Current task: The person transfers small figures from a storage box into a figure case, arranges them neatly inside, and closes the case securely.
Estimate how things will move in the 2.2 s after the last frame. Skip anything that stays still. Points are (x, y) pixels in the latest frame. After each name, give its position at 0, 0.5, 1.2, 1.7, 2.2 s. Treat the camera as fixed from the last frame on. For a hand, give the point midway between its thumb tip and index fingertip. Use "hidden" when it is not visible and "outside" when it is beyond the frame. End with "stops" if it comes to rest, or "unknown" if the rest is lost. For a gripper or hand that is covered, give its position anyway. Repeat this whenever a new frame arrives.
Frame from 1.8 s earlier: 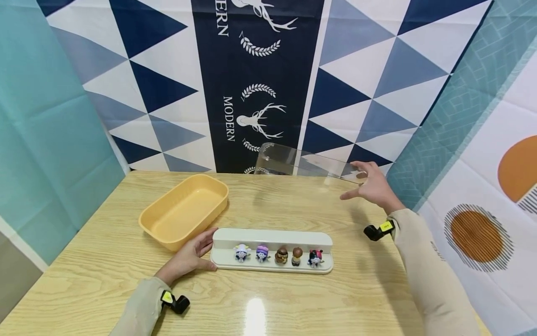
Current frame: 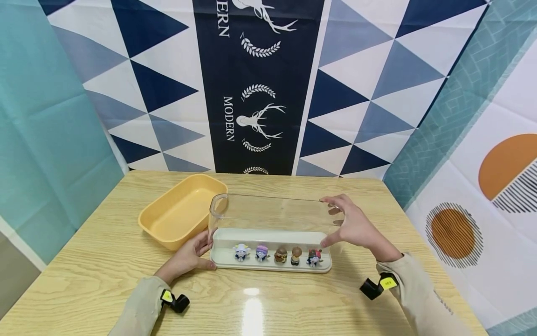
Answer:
clear plastic display case lid: (273, 224) (272, 229) (270, 236) (270, 241) (270, 242)
right hand: (329, 221) (326, 226) (321, 232) (320, 237) (319, 238)

